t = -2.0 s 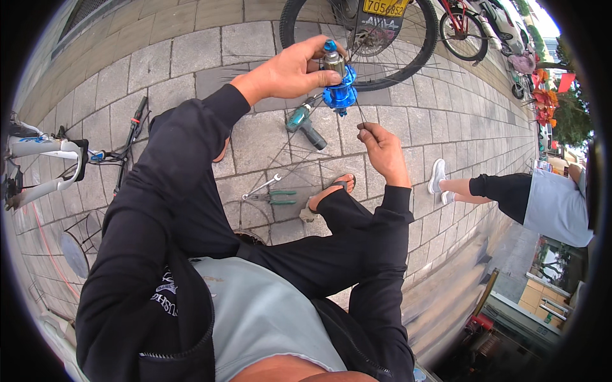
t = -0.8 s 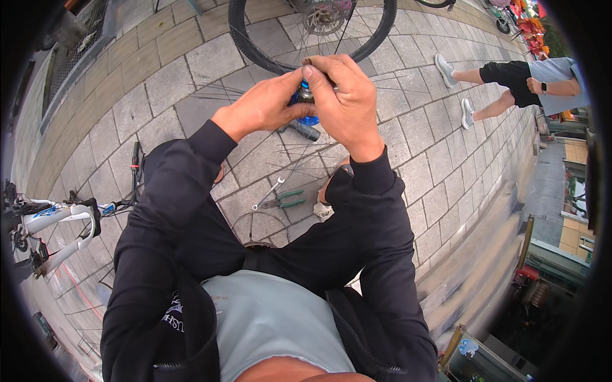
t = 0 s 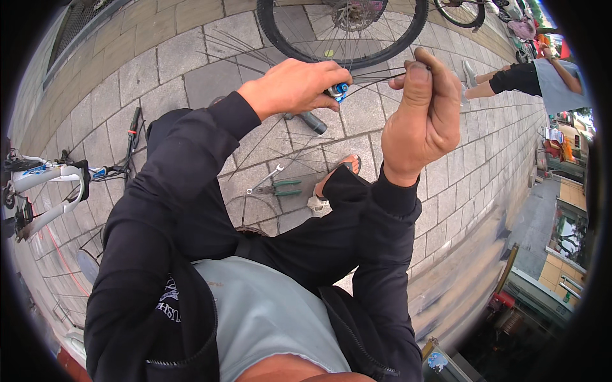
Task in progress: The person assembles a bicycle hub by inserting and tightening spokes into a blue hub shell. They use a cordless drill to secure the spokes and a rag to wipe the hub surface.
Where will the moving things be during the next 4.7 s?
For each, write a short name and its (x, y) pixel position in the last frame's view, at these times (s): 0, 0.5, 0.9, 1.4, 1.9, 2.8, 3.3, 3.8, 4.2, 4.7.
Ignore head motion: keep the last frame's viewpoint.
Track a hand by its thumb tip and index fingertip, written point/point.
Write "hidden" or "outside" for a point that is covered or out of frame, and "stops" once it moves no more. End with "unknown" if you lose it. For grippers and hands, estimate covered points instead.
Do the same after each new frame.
blue bicycle hub with spokes: (336, 94) (323, 116) (298, 39) (306, 40) (324, 64) (320, 88) (314, 87) (312, 93) (311, 99) (317, 112)
thin black spoke: (377, 81) (398, 79) (313, 141) (301, 142) hidden hidden hidden hidden hidden hidden
left hand: (334, 109)/(343, 84) (330, 124)/(335, 102) (307, 27)/(289, 18) (309, 24)/(296, 17) (321, 63)/(319, 42) (325, 98)/(331, 76) (320, 91)/(326, 68) (316, 97)/(321, 74) (318, 102)/(326, 82) (322, 114)/(333, 97)
right hand: (415, 64)/(417, 51) (467, 75)/(461, 54) (327, 119)/(326, 110) (308, 146)/(311, 136) (358, 87)/(355, 84) (347, 74)/(346, 73) (357, 67)/(356, 61) (348, 71)/(349, 66) (335, 99)/(339, 101) (352, 130)/(352, 122)

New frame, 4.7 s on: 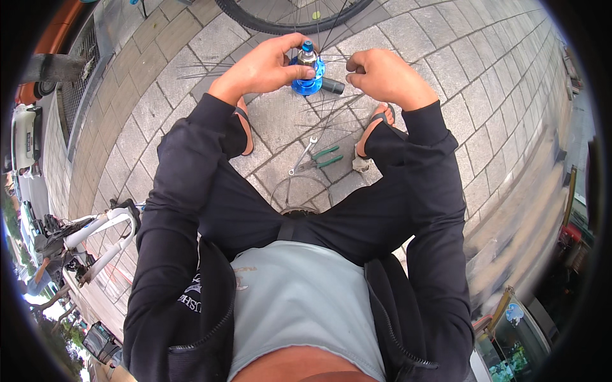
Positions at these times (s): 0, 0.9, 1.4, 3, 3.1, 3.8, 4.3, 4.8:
blue bicycle hub with spokes: (307, 73) (310, 77) (305, 67) (302, 53) (297, 53) (299, 60) (304, 73) (296, 67)
left hand: (312, 72)/(317, 52) (308, 89)/(321, 67) (305, 78)/(314, 55) (311, 62)/(311, 34) (310, 59)/(309, 31) (308, 69)/(312, 45) (313, 79)/(310, 57) (300, 73)/(305, 53)
right hand: (354, 77)/(353, 70) (344, 26)/(339, 32) (357, 32)/(347, 19) (326, 36)/(333, 41) (326, 37)/(331, 41) (311, 39)/(304, 28) (316, 51)/(323, 48) (351, 67)/(353, 66)

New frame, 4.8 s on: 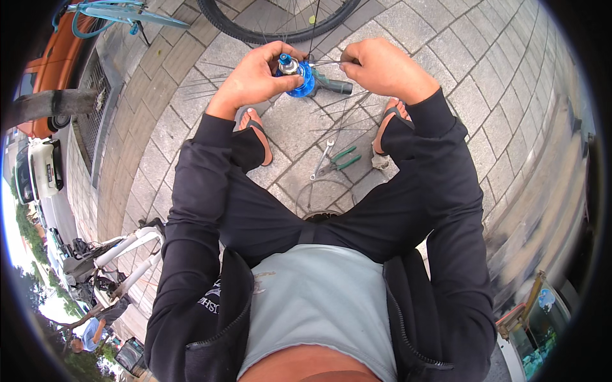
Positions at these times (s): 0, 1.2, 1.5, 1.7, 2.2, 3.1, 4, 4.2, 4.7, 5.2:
blue bicycle hub with spokes: (295, 75) (295, 69) (295, 73) (294, 76) (282, 65) (296, 71) (283, 50) (297, 60) (299, 70) (298, 71)
left hand: (300, 81)/(302, 60) (292, 66)/(291, 46) (293, 69)/(291, 51) (292, 71)/(291, 51) (275, 63)/(273, 45) (288, 71)/(290, 43) (280, 47)/(274, 28) (295, 59)/(295, 37) (299, 64)/(296, 42) (299, 66)/(297, 44)
right hand: (348, 66)/(350, 65) (333, 83)/(335, 81) (341, 93)/(342, 91) (350, 115)/(349, 113) (333, 84)/(346, 84) (333, 57)/(341, 69) (337, 15)/(334, 12) (315, 4)/outside (296, 15)/(298, 14) (300, 13)/(303, 10)

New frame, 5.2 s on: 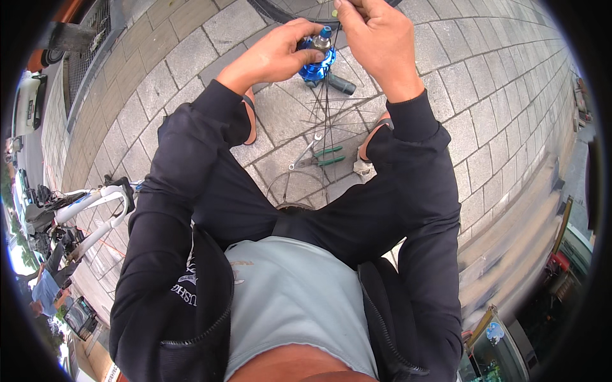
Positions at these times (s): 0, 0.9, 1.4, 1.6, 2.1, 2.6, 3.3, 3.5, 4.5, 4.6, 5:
blue bicycle hub with spokes: (318, 59) (304, 26) (298, 22) (302, 23) (299, 21) (301, 26) (293, 18) (290, 20) (291, 13) (292, 18) (262, 2)
left hand: (321, 55)/(325, 32) (289, 21)/outside (286, 12)/outside (291, 17)/outside (297, 22)/outside (300, 29)/(302, 6) (294, 17)/outside (292, 20)/outside (284, 16)/outside (288, 22)/outside (263, 1)/outside
right hand: (349, 4)/(352, 2) (334, 58)/(338, 50) (316, 56)/(308, 62) (320, 54)/(310, 57) (317, 48)/(312, 64) (321, 57)/(318, 66) (301, 60)/(305, 68) (306, 70)/(313, 73) (329, 66)/(323, 76) (331, 70)/(329, 77) (333, 93)/(333, 89)

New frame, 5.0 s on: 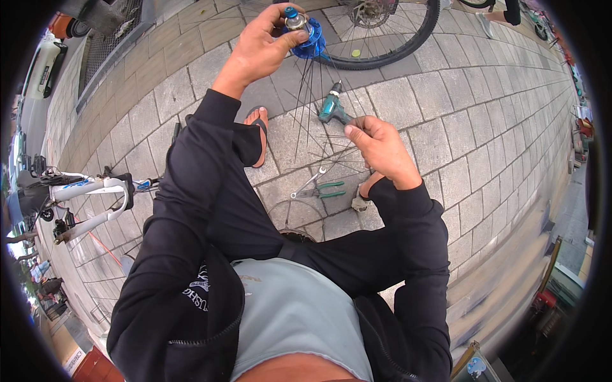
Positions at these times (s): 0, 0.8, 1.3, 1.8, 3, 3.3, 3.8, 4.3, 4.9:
blue bicycle hub with spokes: (304, 36) (345, 103) (345, 93) (339, 79) (327, 59) (325, 54) (316, 46) (317, 56) (339, 85)
thin black spoke: hidden hidden hidden hidden (364, 99) (359, 85) (352, 68) (360, 78) (359, 80)
left hand: (306, 36)/(305, 14) (346, 107)/(360, 85) (344, 89)/(354, 65) (335, 70)/(343, 46) (320, 39)/(326, 20) (318, 32)/(322, 17) (309, 22)/(312, 15) (310, 27)/(310, 22) (342, 56)/(343, 45)
right hand: (351, 132)/(350, 128) (398, 75)/(392, 70) (379, 103)/(378, 90) (358, 119)/(357, 109) (380, 139)/(377, 138) (370, 128)/(369, 126) (368, 113)/(369, 103) (391, 102)/(383, 104) (369, 84)/(362, 84)

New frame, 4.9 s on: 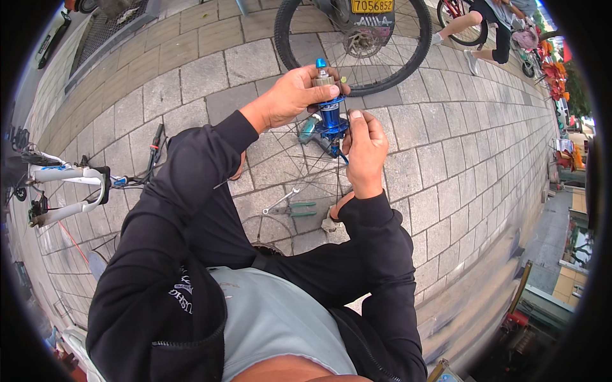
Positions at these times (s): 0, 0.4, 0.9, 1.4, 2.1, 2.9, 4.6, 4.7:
blue bicycle hub with spokes: (329, 112) (327, 105) (326, 125) (320, 137) (316, 125) (316, 129) (301, 95) (303, 116)
thin black spoke: (347, 109) (350, 95) (329, 46) (327, 49) (352, 109) (374, 81) (352, 98) (354, 92)
left hand: (337, 86)/(338, 75) (337, 82)/(339, 69) (339, 122)/(349, 103) (333, 135)/(341, 118) (332, 119)/(332, 99) (325, 134)/(331, 115) (310, 90)/(316, 65) (310, 113)/(322, 92)
right hand: (356, 114)/(349, 113) (357, 103)/(357, 97) (328, 57)/(335, 52) outside (336, 112)/(338, 114) (416, 27)/(412, 33) (405, 113)/(390, 93) (407, 72)/(390, 71)

